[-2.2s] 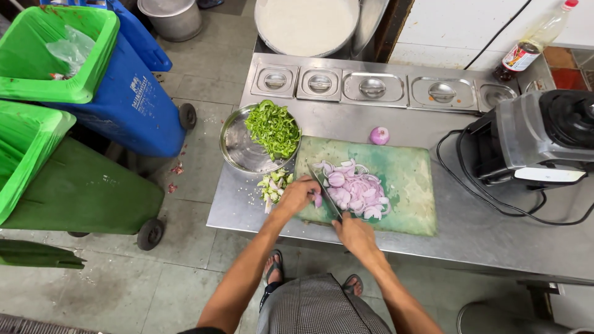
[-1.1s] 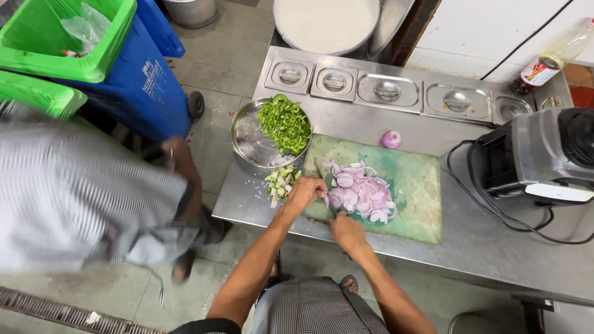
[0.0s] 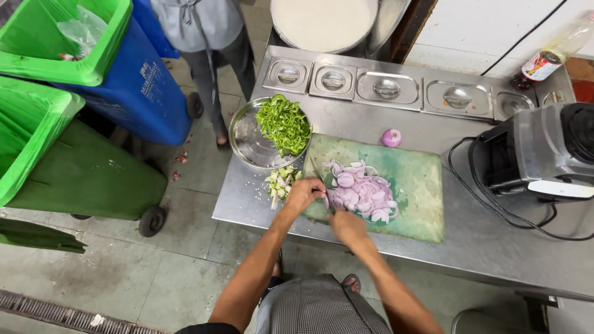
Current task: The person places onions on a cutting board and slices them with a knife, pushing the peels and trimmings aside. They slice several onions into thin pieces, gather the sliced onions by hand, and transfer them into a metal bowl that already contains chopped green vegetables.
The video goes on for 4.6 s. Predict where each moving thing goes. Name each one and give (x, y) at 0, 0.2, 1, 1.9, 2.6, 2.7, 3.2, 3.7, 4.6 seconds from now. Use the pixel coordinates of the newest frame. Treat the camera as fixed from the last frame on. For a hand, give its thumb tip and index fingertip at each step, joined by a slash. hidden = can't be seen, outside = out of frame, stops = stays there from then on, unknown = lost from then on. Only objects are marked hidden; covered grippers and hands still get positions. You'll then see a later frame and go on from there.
black-handled chef's knife: (327, 195) (339, 210) (333, 206) (350, 198) (359, 201) (359, 201) (355, 205) (351, 203) (336, 207)
peeled red onion half: hidden hidden hidden (320, 185) (332, 199) (333, 199) (311, 191) (314, 192) (317, 189)
left hand: (323, 195)/(323, 188) (323, 195)/(323, 189) (330, 167)/(331, 162) (319, 191)/(324, 179) (332, 209)/(337, 188) (332, 208)/(336, 188) (313, 198)/(317, 183) (317, 201)/(320, 186) (319, 197)/(323, 183)
right hand: (331, 215)/(342, 219) (336, 220)/(346, 231) (333, 217)/(343, 220) (352, 215)/(360, 221) (360, 217)/(367, 229) (360, 217)/(366, 229) (355, 221)/(363, 226) (351, 216)/(359, 227) (337, 221)/(346, 227)

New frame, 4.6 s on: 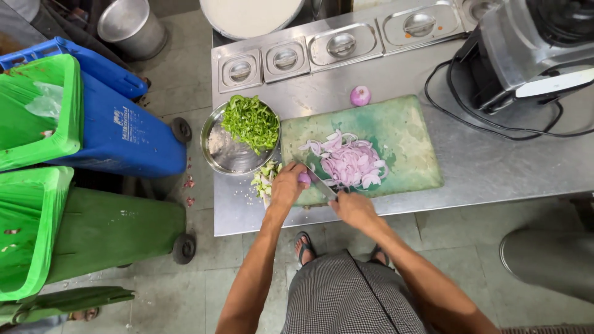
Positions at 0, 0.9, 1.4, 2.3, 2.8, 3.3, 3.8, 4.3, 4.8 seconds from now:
black-handled chef's knife: (327, 190) (347, 174) (339, 182) (333, 179) (335, 184) (334, 180) (325, 182) (331, 182) (325, 181)
peeled red onion half: (303, 178) (304, 179) (307, 183) (322, 181) (324, 183) (318, 181) stops
left hand: (306, 186)/(305, 171) (285, 167)/(286, 164) (303, 186)/(303, 174) (320, 184)/(323, 176) (320, 184)/(322, 174) (318, 188)/(318, 173) (315, 187)/(316, 175) stops
right hand: (331, 203)/(343, 206) (345, 187)/(356, 197) (346, 203)/(357, 203) (338, 196)/(351, 200) (337, 197)/(350, 206) (335, 193)/(353, 206) (332, 197)/(346, 204) (333, 197)/(348, 206) (327, 197)/(340, 196)

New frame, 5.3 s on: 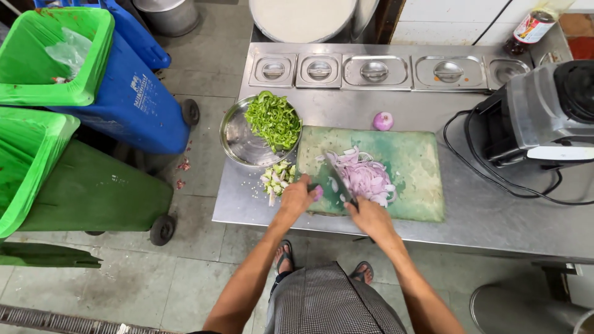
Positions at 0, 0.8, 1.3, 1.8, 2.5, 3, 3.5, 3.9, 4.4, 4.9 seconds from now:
black-handled chef's knife: (343, 187) (339, 194) (337, 193) (331, 193) (328, 189) (335, 193) (335, 198) (339, 200) (326, 187) (358, 187)
left hand: (317, 193)/(311, 181) (325, 197)/(325, 189) (326, 196)/(327, 189) (326, 195)/(326, 187) (327, 192)/(325, 185) (326, 191)/(324, 185) (327, 191)/(325, 185) (328, 192)/(325, 187) (327, 191)/(325, 186) (334, 187)/(342, 175)
right hand: (346, 205)/(358, 208) (341, 209)/(354, 218) (339, 210)/(350, 218) (335, 211)/(345, 213) (334, 208)/(345, 208) (337, 206)/(350, 217) (335, 211)/(346, 213) (341, 213)/(354, 224) (331, 208)/(342, 209) (353, 196)/(364, 189)

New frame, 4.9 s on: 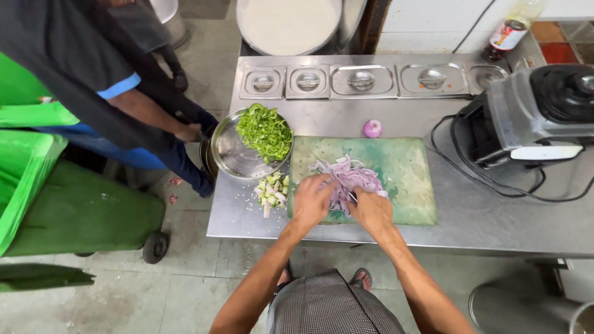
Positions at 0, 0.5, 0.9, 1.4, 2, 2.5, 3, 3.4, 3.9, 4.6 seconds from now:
black-handled chef's knife: (351, 194) (380, 201) (426, 190) (423, 172) (417, 163) (414, 182) stops
pile of sliced red onion: (353, 179) (353, 179) (353, 179) (353, 179) (353, 179) (353, 179) (353, 180) (368, 182) (310, 162) (250, 162)
left hand: (327, 194)/(335, 183) (343, 190)/(358, 179) (340, 182)/(341, 167) (343, 192)/(332, 160) (348, 197)/(336, 155) (327, 206)/(332, 157) (351, 199)/(352, 162) (367, 197)/(366, 174) (303, 180)/(306, 160) (237, 158)/(241, 142)
right hand: (347, 203)/(357, 195) (401, 225)/(410, 217) (437, 222)/(451, 215) (431, 199)/(442, 191) (427, 191)/(436, 181) (389, 217)/(402, 175) (355, 195)/(360, 165) (368, 200)/(366, 176) (311, 178)/(301, 160) (258, 172)/(257, 154)

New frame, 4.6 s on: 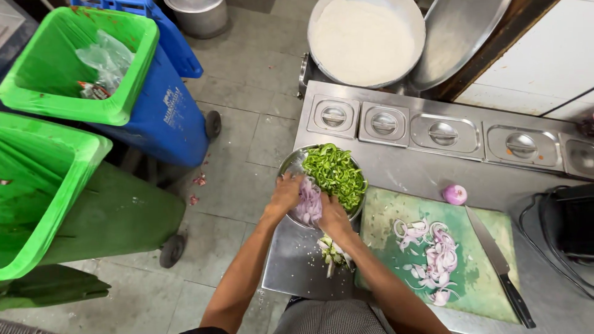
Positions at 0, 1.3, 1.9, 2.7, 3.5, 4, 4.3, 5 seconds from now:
handful of sliced red onion: (434, 257) (429, 264) (452, 274) (456, 259) (293, 179) (291, 175) (295, 180) hidden
left hand: (295, 194)/(301, 176) (406, 235)/(401, 216) (406, 286)/(412, 232) (438, 259)/(439, 248) (293, 186)/(290, 174) (289, 181)/(288, 168) (291, 184)/(292, 170) (287, 173)/(276, 167)
right hand: (321, 217)/(321, 195) (418, 230)/(419, 218) (443, 302)/(451, 248) (437, 272)/(440, 239) (299, 188)/(296, 172) (305, 197)/(297, 184) (309, 197)/(303, 192) (407, 219)/(405, 212)

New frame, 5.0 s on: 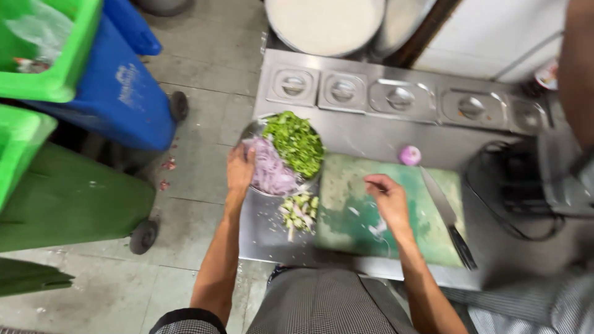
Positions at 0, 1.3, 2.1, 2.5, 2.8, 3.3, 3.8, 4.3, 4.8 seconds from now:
small bunch of onion slivers: (377, 228) (380, 241) (382, 240) (382, 237) (327, 190) (271, 171) hidden hidden hidden
left hand: (252, 150)/(241, 144) (385, 258)/(372, 212) (374, 242)/(380, 231) (375, 238)/(377, 229) (323, 198)/(324, 191) (258, 175)/(262, 167) (341, 245)/(344, 246) (346, 248)/(354, 256) (288, 186)/(296, 188)
right hand: (369, 186)/(367, 180) (388, 231)/(382, 216) (381, 255)/(386, 235) (377, 241)/(378, 237) (323, 198)/(325, 194) (288, 171)/(281, 161) (397, 231)/(393, 214) (354, 276)/(350, 256) (370, 238)/(367, 229)

